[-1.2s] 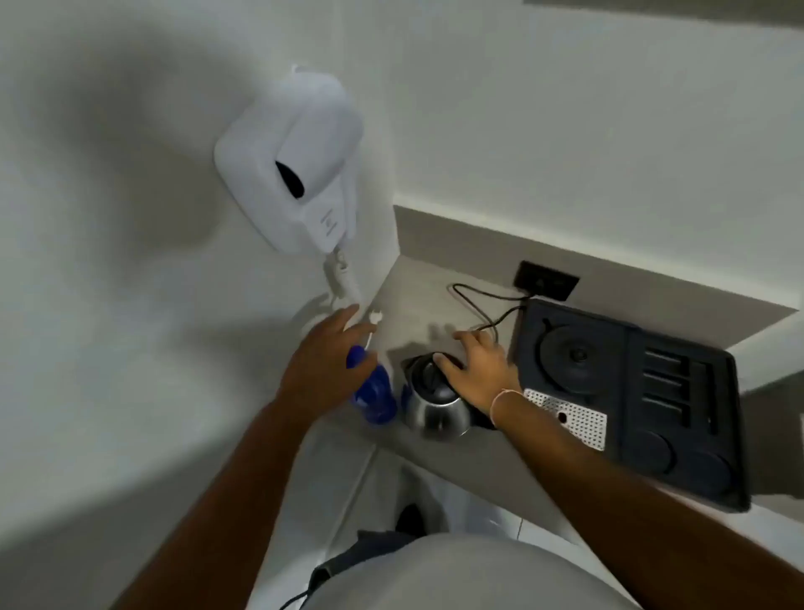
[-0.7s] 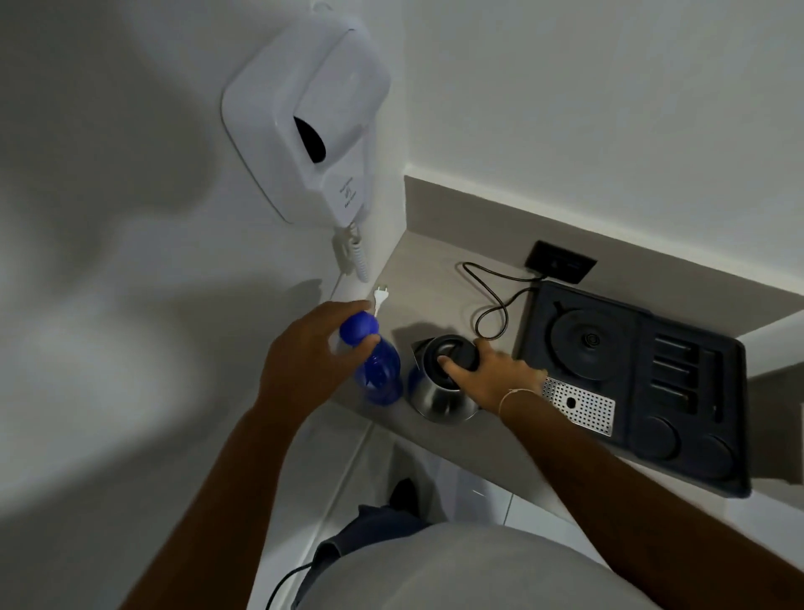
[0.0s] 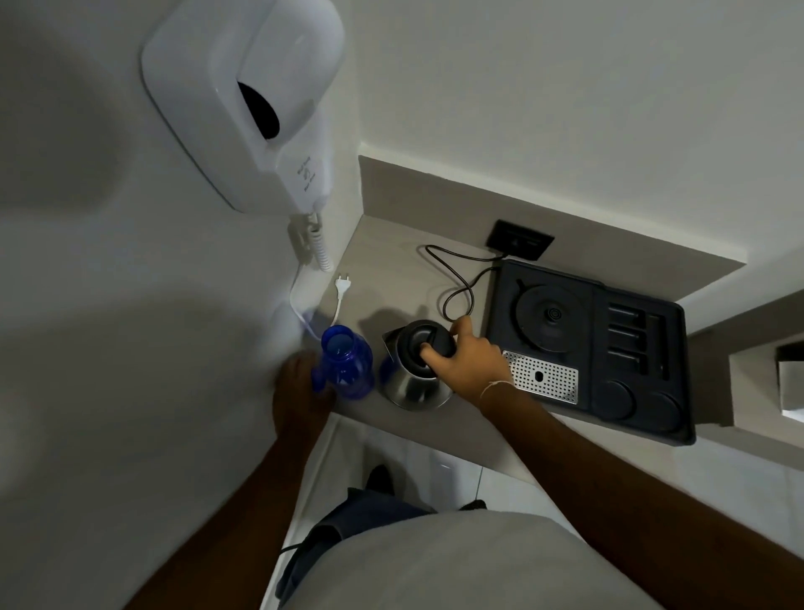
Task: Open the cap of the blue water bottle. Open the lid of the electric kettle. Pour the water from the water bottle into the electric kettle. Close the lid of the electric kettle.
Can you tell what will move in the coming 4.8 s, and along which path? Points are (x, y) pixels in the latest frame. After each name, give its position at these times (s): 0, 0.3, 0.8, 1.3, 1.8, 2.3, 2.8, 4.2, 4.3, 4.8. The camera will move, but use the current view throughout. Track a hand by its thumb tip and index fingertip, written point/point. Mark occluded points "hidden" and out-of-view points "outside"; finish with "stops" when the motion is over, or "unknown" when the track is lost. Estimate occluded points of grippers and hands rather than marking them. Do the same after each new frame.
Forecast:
blue water bottle: (348, 363) (344, 364) (350, 351) (372, 389) (380, 390) (383, 391) (383, 389) (341, 357) (339, 356) (349, 354)
blue bottle cap: (319, 376) (317, 394) (314, 433) (309, 487) (256, 459) (254, 455) (254, 449) hidden hidden (304, 390)
steel electric kettle with black lid: (416, 367) (419, 369) (424, 370) (431, 372) (433, 373) (433, 371) (432, 371) (421, 369) stops
left hand: (337, 387)/(326, 377) (368, 392)/(348, 360) (379, 380)/(351, 331) (375, 433)/(360, 375) (377, 432)/(355, 368) (373, 433)/(354, 368) (371, 427)/(352, 364) (364, 381)/(328, 335) (363, 383)/(332, 343) (323, 392)/(312, 379)
right hand: (420, 347)/(449, 340) (439, 344)/(459, 342) (452, 343)/(468, 354) (451, 343)/(471, 357) (453, 344)/(469, 358) (452, 344)/(470, 357) (453, 344)/(471, 357) (419, 350)/(452, 338) stops

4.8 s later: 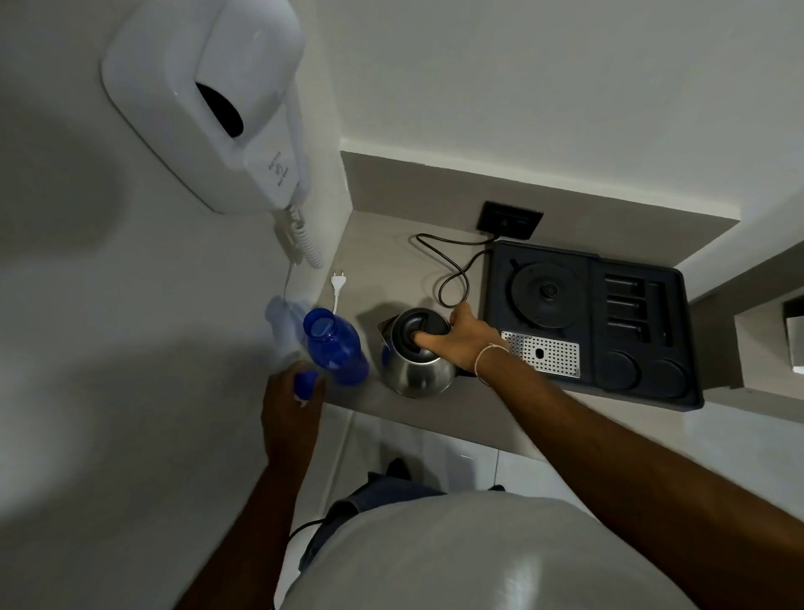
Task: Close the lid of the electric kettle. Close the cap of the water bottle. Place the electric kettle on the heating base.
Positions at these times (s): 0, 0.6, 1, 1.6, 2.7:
blue bottle cap: (305, 385) (317, 322) stops
steel electric kettle with black lid: (417, 355) (419, 356) (421, 355) (426, 355) (573, 272)
left hand: (323, 385)/(312, 373) (340, 325)/(321, 304) (333, 331)/(325, 291) (412, 343)/(409, 273) (551, 226)/(558, 170)
right hand: (412, 337)/(446, 325) (413, 335)/(446, 325) (413, 334)/(448, 324) (455, 324)/(464, 361) (632, 252)/(648, 270)

